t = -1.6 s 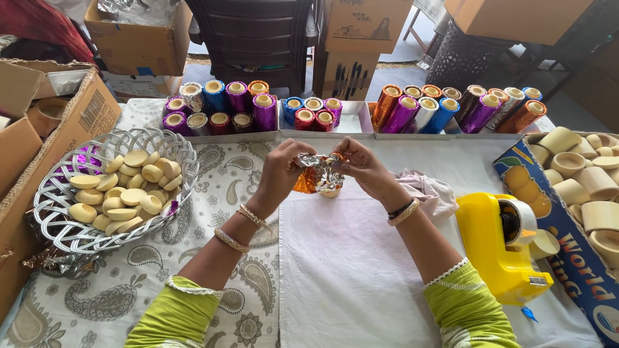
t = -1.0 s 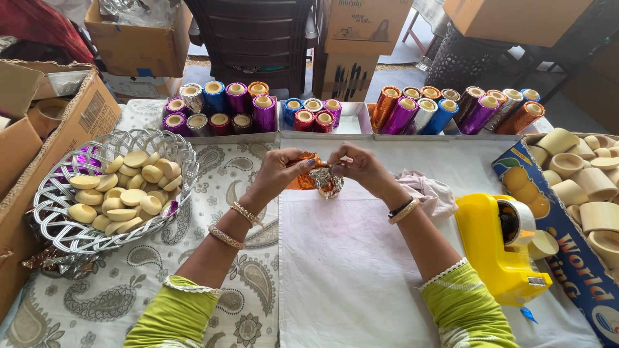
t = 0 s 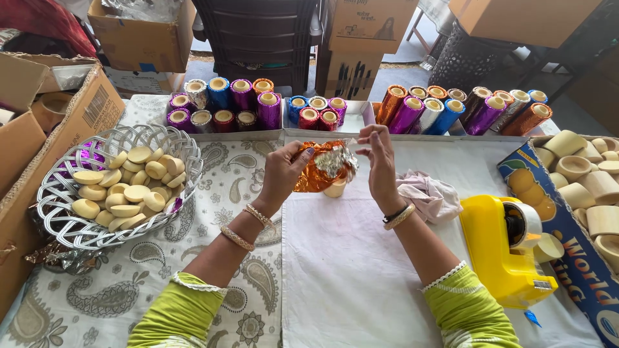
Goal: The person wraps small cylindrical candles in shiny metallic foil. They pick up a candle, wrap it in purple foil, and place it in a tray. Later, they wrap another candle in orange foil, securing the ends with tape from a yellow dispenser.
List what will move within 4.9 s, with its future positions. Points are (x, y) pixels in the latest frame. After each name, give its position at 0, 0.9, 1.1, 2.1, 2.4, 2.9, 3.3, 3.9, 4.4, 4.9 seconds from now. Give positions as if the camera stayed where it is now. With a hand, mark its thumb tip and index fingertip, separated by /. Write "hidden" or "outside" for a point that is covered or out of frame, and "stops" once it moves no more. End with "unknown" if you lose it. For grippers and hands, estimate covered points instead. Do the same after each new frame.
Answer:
orange and silver foil sheet: (323, 167) (325, 167) (323, 167) (311, 175) (317, 184) (327, 186) (326, 179) (330, 183) (341, 202) (346, 207)
crumpled foil scrap: hidden hidden hidden hidden hidden hidden (354, 124) (379, 130) (384, 136) (399, 131)
left hand: (309, 152)/(309, 154) (320, 161)/(314, 146) (310, 157)/(308, 153) (308, 154)/(307, 138) (324, 158)/(319, 146) (323, 159)/(317, 148) (303, 144)/(299, 140) (310, 151)/(319, 148) (328, 182)/(335, 165) (332, 195)/(344, 179)
right hand: (366, 141)/(363, 137) (346, 150)/(337, 142) (357, 146)/(348, 141) (367, 135)/(359, 133) (335, 160)/(346, 133) (336, 156)/(342, 134) (357, 143)/(357, 135) (360, 146)/(358, 128) (373, 136)/(374, 124) (389, 129)/(388, 125)

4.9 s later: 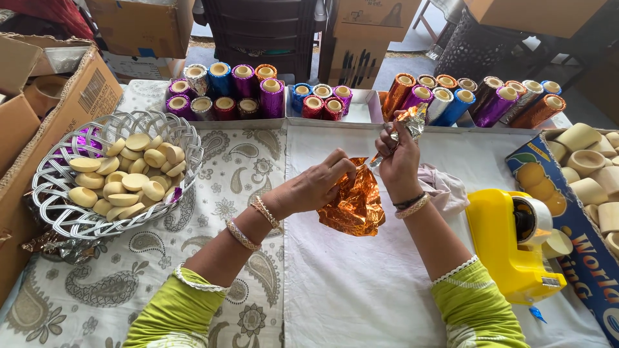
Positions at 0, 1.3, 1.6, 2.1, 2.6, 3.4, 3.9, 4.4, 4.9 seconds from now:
orange and silver foil sheet: (352, 200) (338, 191) (338, 196) (339, 175) (334, 172) (337, 170) (332, 170) (327, 154) (324, 169)
crumpled foil scrap: (408, 123) (425, 136) hidden hidden hidden hidden hidden hidden (364, 169)
left hand: (338, 188)/(351, 171) (330, 171)/(338, 147) (340, 180)/(343, 140) (328, 157)/(324, 145) (324, 156)/(320, 135) (324, 160)/(331, 143) (309, 145)/(319, 134) (298, 133)/(293, 123) (324, 151)/(321, 133)
right hand: (398, 121)/(398, 116) (426, 110)/(416, 103) (335, 172)/(343, 171) (340, 158)/(339, 148) (350, 150)/(345, 145) (340, 164)/(336, 156) (338, 176)/(333, 165) (374, 129)/(368, 124) (361, 136)/(352, 134)

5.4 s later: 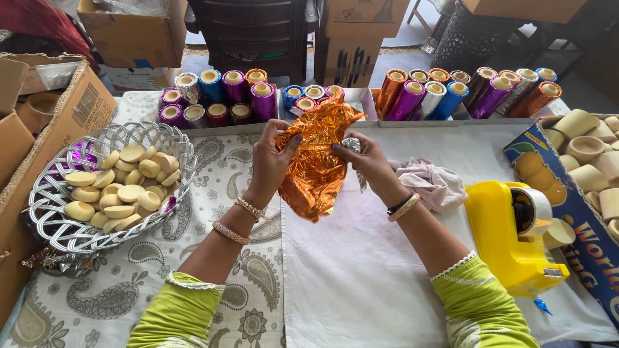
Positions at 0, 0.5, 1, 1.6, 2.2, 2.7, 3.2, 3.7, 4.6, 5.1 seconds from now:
orange and silver foil sheet: (317, 159) (319, 193) (321, 184) (318, 188) (328, 183) (328, 181) (329, 183) (322, 181) (321, 178) (317, 175)
crumpled foil scrap: (353, 149) (347, 151) (350, 133) (343, 150) (345, 145) (342, 146) (340, 149) (344, 147) (365, 132) (373, 130)
left hand: (301, 135)/(291, 129) (324, 169)/(320, 151) (313, 164)/(311, 143) (315, 160)/(309, 143) (323, 165)/(318, 156) (319, 164)/(316, 158) (320, 169)/(317, 158) (308, 157)/(307, 155) (305, 177)/(304, 156) (291, 185)/(302, 169)
right hand: (333, 151)/(334, 144) (335, 160)/(348, 113) (338, 149)/(344, 122) (330, 165)/(333, 156) (333, 157)/(329, 156) (330, 166)/(327, 148) (328, 169)/(325, 144) (334, 169)/(335, 136) (346, 142)/(345, 136) (353, 140)/(356, 135)

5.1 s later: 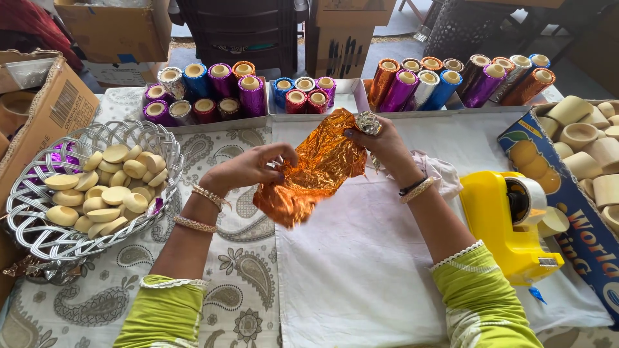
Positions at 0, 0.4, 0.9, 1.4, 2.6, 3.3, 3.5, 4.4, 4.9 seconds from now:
orange and silver foil sheet: (311, 170) (310, 174) (308, 177) (304, 186) (302, 206) (297, 209) (297, 206) (310, 202) (312, 198)
crumpled foil scrap: (368, 123) (375, 117) (353, 125) (334, 130) (314, 155) (282, 150) (289, 152) (277, 134) (268, 131)
left hand: (285, 182)/(296, 165) (283, 195)/(313, 160) (292, 185)/(313, 150) (296, 195)/(309, 166) (306, 161)/(320, 162) (288, 155)/(295, 141) (289, 154)/(292, 152) (284, 136)/(287, 136) (260, 140)/(260, 131)
right hand: (347, 134)/(350, 128) (353, 126)/(356, 119) (337, 143)/(345, 120) (342, 125)/(331, 107) (314, 159)/(315, 143) (304, 172)/(305, 148) (305, 168)/(316, 155) (308, 168)/(313, 166) (311, 167)/(307, 161)

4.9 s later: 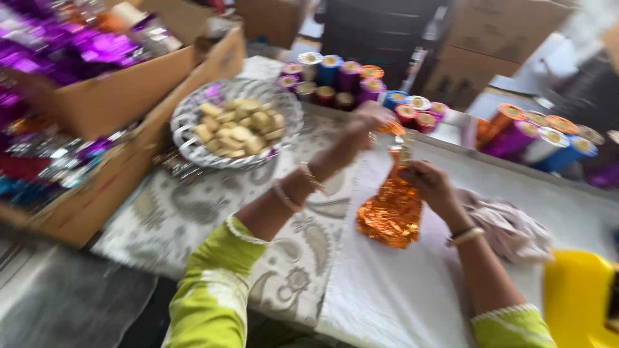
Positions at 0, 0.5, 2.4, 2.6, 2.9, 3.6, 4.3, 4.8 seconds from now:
orange and silver foil sheet: (392, 205) (394, 203) (393, 213) (397, 211) (413, 230) (396, 175) (396, 188) (393, 197)
cream cylindrical candle: (417, 181) (417, 181) (417, 181) (417, 181) (417, 181) (417, 181) (446, 168) (406, 178)
crumpled foil scrap: (390, 128) (206, 154) hidden hidden hidden hidden hidden hidden
left hand: (378, 133)/(384, 125) (205, 159)/(202, 148) unknown
right hand: (404, 177)/(402, 171) (405, 174)/(409, 173) (401, 180)/(404, 177) (403, 180)/(404, 179) (407, 184)/(404, 177) (429, 161)/(427, 144) (436, 177)/(454, 143) (405, 183)/(402, 163)

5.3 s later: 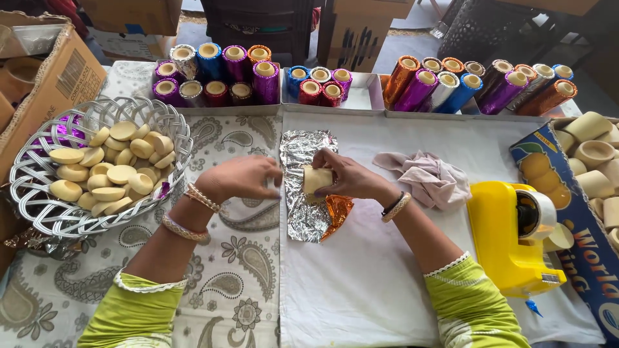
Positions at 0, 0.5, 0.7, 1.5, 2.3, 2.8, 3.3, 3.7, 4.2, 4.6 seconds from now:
orange and silver foil sheet: (311, 191) (311, 191) (315, 197) (319, 169) (316, 167) (320, 167) stops
left hand: (279, 204)/(281, 189) (304, 190)/(306, 171) (312, 193)/(314, 177) (311, 179)/(312, 179) (313, 171)/(307, 168) (311, 168)/(304, 164) stops
right hand: (315, 196)/(315, 166) (318, 189)/(317, 166) (334, 184)/(327, 170) (343, 152)/(351, 157) (326, 165)/(326, 164) (337, 152)/(333, 159) (340, 153)/(345, 156) (338, 158)/(338, 165) (336, 150)/(342, 154) (340, 152)/(343, 146)

